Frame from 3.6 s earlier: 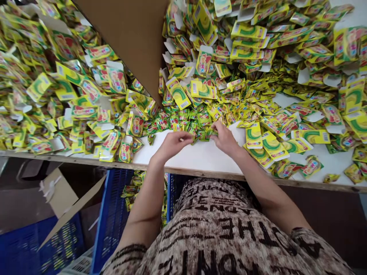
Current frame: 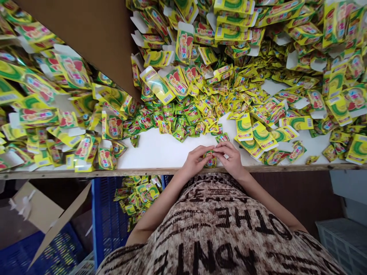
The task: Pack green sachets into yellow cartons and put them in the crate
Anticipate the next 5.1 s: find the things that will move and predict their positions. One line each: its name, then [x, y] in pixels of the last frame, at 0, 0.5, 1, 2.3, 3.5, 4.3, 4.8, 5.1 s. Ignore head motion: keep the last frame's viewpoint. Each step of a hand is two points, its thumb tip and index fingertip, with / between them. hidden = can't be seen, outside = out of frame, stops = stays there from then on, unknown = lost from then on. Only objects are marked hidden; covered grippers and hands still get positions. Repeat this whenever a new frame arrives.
yellow carton: [210, 159] [192, 159] hidden hidden hidden hidden hidden hidden
yellow carton: [158, 85] [158, 85] [158, 85] [158, 85] [167, 84] [208, 145] [214, 146] [215, 151]
bunch of green and yellow sachets: hidden [205, 127] [230, 137] [218, 151] [214, 162] [234, 134] [227, 141] [221, 145]
left hand: [211, 157]/[214, 147] [191, 159]/[192, 149] [153, 189]/[155, 189] [208, 155]/[209, 152] [178, 85]/[172, 88] [214, 153]/[212, 144] [218, 148]/[211, 143] [218, 150]/[212, 144]
right hand: [216, 152]/[213, 151] [205, 131]/[204, 128] [230, 136]/[227, 135] [217, 151]/[219, 150] [215, 164]/[214, 164] [230, 137]/[232, 132] [224, 144]/[224, 138] [219, 148]/[217, 148]

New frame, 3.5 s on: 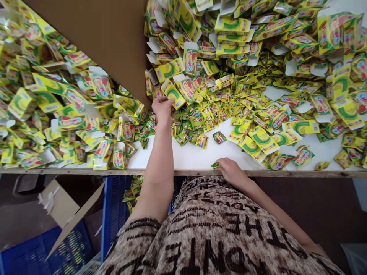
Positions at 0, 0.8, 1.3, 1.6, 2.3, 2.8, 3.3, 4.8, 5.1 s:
yellow carton: [173, 93] [209, 148] [215, 149] [217, 153] [216, 158] [219, 162] [218, 160] [218, 161] [165, 191]
bunch of green and yellow sachets: [216, 165] [232, 136] [226, 143] [222, 148] hidden hidden hidden hidden hidden
left hand: [181, 93]/[177, 96] [216, 156]/[213, 147] [220, 151]/[213, 146] [219, 153]/[214, 147] [222, 161]/[220, 156] [219, 160]/[221, 155] [216, 154]/[216, 149] [219, 158]/[220, 151] [171, 185]/[174, 181]
right hand: [217, 167]/[216, 166] [228, 139]/[230, 134] [224, 145]/[223, 140] [219, 151]/[218, 150] [215, 165]/[216, 161] [220, 157]/[220, 153] [221, 152]/[217, 149] [223, 148]/[218, 147] [219, 142]/[215, 141]

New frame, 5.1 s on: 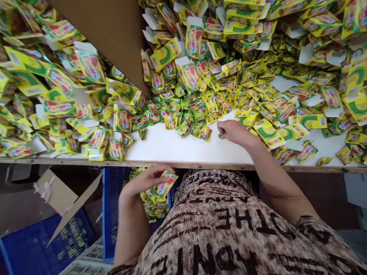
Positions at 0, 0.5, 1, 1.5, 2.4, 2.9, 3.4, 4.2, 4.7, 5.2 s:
yellow carton: [247, 120] [247, 120] [249, 117] [224, 147] [227, 155] [229, 155] [229, 154] [212, 155] hidden hidden
yellow carton: [257, 141] [257, 141] [257, 141] [257, 141] [257, 141] [257, 141] [257, 141] [250, 136] [205, 148] [212, 146]
bunch of green and yellow sachets: [221, 133] [204, 135] [223, 162] [234, 140] [224, 145] hidden hidden hidden hidden hidden
left hand: [171, 178]/[175, 173] [166, 174]/[168, 170] [252, 132]/[253, 119] [214, 146]/[216, 134] [226, 156]/[223, 150] [226, 152]/[227, 149] [226, 143]/[224, 137] [211, 149]/[213, 145] [161, 181]/[158, 181] [209, 155]/[209, 142]
right hand: [221, 135]/[217, 133] [201, 136]/[205, 128] [227, 162]/[220, 162] [232, 142]/[232, 138] [226, 145]/[225, 148] [229, 151]/[227, 149] [227, 145]/[226, 142] [243, 142]/[246, 133] [208, 116]/[205, 104] [234, 116]/[232, 112]

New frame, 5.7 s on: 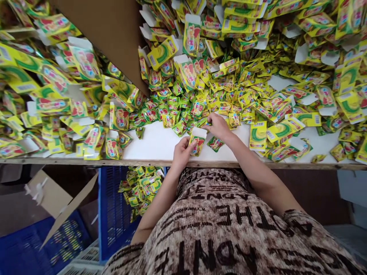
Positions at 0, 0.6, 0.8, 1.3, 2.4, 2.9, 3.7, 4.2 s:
yellow carton: [197, 141] [211, 149] [213, 149] [213, 150] [215, 151] [215, 151] hidden hidden
bunch of green and yellow sachets: [206, 124] [217, 134] [219, 139] [215, 140] hidden hidden hidden hidden
bunch of green and yellow sachets: hidden hidden hidden hidden hidden hidden [236, 121] [216, 143]
left hand: [197, 142]/[196, 140] [211, 144]/[209, 145] [217, 149]/[214, 145] [217, 149]/[213, 144] [214, 141]/[214, 137] [215, 151]/[216, 143] [157, 185]/[157, 181] [210, 146]/[211, 141]
right hand: [205, 126]/[209, 121] [216, 137]/[217, 138] [219, 142]/[224, 143] [214, 139]/[212, 141] [218, 142]/[217, 139] [218, 149]/[218, 145] [238, 125]/[236, 118] [214, 145]/[218, 140]

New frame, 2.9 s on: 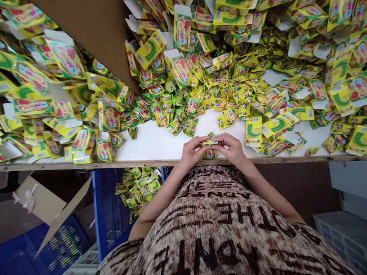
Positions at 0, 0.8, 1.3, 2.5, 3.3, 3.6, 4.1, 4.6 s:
yellow carton: [253, 131] [253, 131] [253, 131] [215, 136] [214, 148] [214, 149] [211, 149] [213, 150]
bunch of green and yellow sachets: hidden [230, 117] [211, 141] [233, 142] [217, 132] [214, 138] hidden hidden
left hand: [210, 149]/[210, 140] [152, 188]/[153, 183] [204, 143]/[206, 138] [214, 130]/[217, 130] [214, 144]/[215, 142] [217, 146]/[214, 144] [218, 151]/[215, 144] [212, 146]/[216, 138]
right hand: [213, 147]/[212, 142] [231, 121]/[229, 114] [209, 143]/[212, 137] [229, 145]/[230, 141] [217, 135]/[216, 129] [217, 141]/[214, 141] [209, 151]/[210, 150] [217, 145]/[217, 143]

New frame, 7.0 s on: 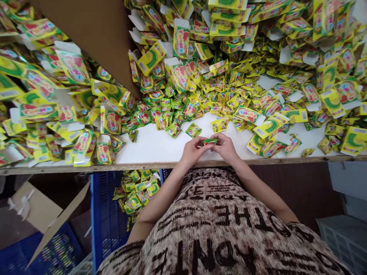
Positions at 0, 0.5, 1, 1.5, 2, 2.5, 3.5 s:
yellow carton: [249, 115] [249, 115] [249, 115] [249, 115] [254, 118] [224, 139] [212, 149]
bunch of green and yellow sachets: [210, 141] [219, 143] [221, 135] [222, 135] [238, 148] [235, 133] hidden
left hand: [211, 145]/[209, 141] [216, 131]/[215, 130] [222, 142]/[219, 136] [222, 140]/[216, 137] [247, 122]/[260, 111] [228, 146]/[223, 133] [219, 150]/[216, 146]
right hand: [208, 145]/[212, 141] [217, 143]/[217, 144] [220, 135]/[225, 134] [222, 137]/[224, 136] [237, 151]/[237, 151] [235, 135]/[234, 131] [213, 148]/[212, 149]

